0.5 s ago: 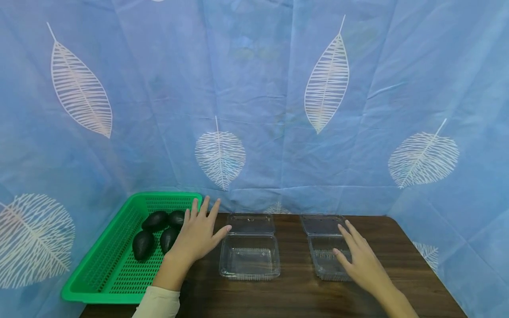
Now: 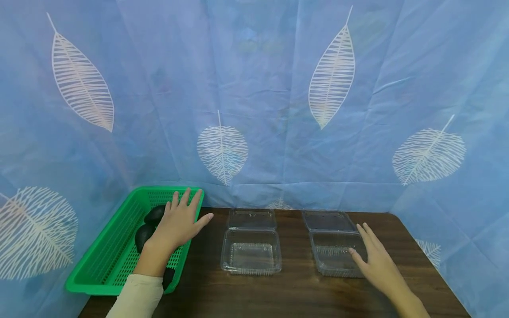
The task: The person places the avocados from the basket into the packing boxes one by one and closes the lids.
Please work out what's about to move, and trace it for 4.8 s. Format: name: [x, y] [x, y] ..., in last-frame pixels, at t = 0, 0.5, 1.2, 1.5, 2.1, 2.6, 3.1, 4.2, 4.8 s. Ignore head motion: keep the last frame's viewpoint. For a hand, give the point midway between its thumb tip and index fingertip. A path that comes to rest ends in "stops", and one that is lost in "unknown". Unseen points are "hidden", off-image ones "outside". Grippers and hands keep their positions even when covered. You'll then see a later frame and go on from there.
left hand: [211, 203] [190, 200] [168, 203] [161, 205] [154, 208] [151, 211] [148, 220] [152, 228] [153, 230]
right hand: [359, 236] [371, 239] [377, 246] [376, 251] [372, 254] [373, 255] [373, 256] [370, 257] [361, 261]

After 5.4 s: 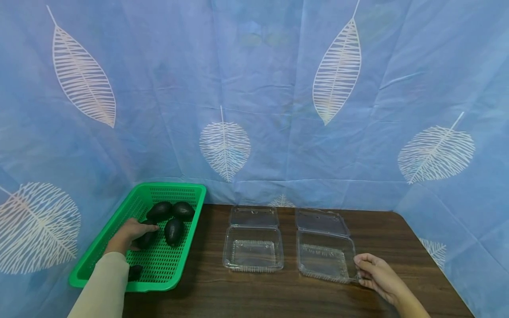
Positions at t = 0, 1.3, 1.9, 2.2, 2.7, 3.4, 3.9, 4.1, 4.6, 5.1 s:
dark green avocado: [145, 235] [152, 215] [165, 206] [175, 199] [190, 192] [218, 193] [242, 198] [252, 199] [269, 208] [287, 219]
left hand: [153, 224] [160, 204] [173, 198] [184, 192] [199, 185] [227, 186] [253, 188] [262, 190] [279, 199] [297, 210]

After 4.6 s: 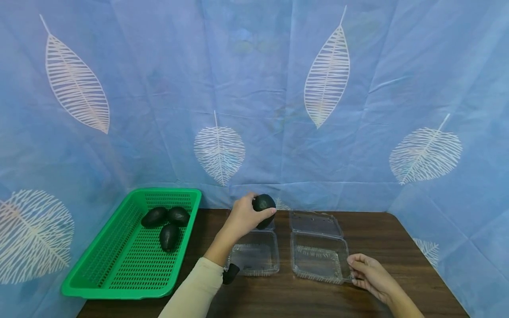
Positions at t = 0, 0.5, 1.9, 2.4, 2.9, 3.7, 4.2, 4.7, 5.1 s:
dark green avocado: [263, 210] [281, 221] [320, 245] [326, 253] [329, 257] stops
left hand: [273, 201] [291, 212] [333, 240] [338, 248] [341, 253] [343, 255] [341, 254] [338, 249] [334, 237]

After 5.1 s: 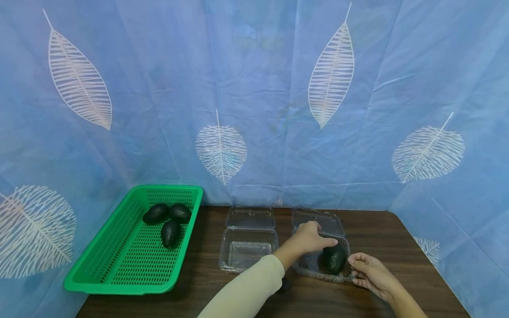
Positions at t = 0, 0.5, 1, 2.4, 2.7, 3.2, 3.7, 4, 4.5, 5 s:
left hand: [335, 236] [327, 224] [308, 208] [218, 194] [203, 195] [183, 202] [178, 209] [177, 214] [178, 221] [180, 224]

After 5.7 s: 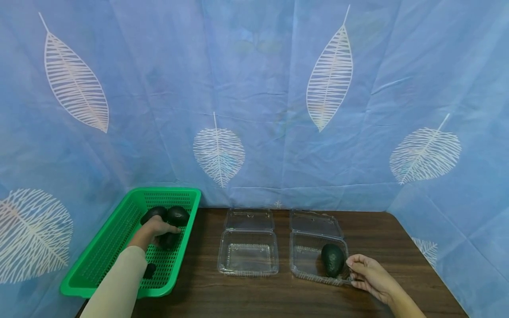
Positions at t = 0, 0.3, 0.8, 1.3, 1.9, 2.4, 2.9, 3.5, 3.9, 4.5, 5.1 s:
dark green avocado: [168, 236] [168, 236] [166, 230] [171, 222] [184, 216] [198, 212] [217, 210] [242, 209] [259, 210] [281, 222] [299, 236]
left hand: [176, 225] [175, 226] [178, 223] [183, 211] [193, 206] [208, 202] [226, 200] [253, 199] [269, 199] [292, 211] [309, 227]

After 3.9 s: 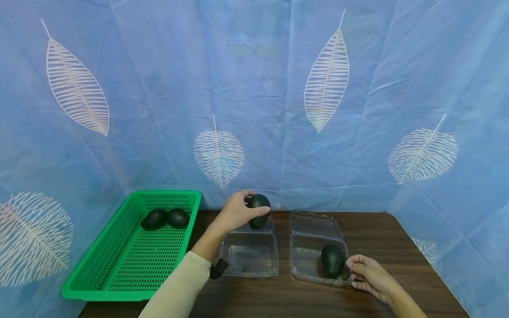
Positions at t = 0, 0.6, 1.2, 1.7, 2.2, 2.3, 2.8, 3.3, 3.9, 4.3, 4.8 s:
dark green avocado: [258, 211] [280, 222] [299, 237] [306, 245] [308, 250] [309, 252] [310, 256] stops
left hand: [269, 200] [291, 212] [309, 228] [317, 237] [321, 244] [322, 246] [324, 246] [324, 247] [325, 247] [324, 246] [318, 235]

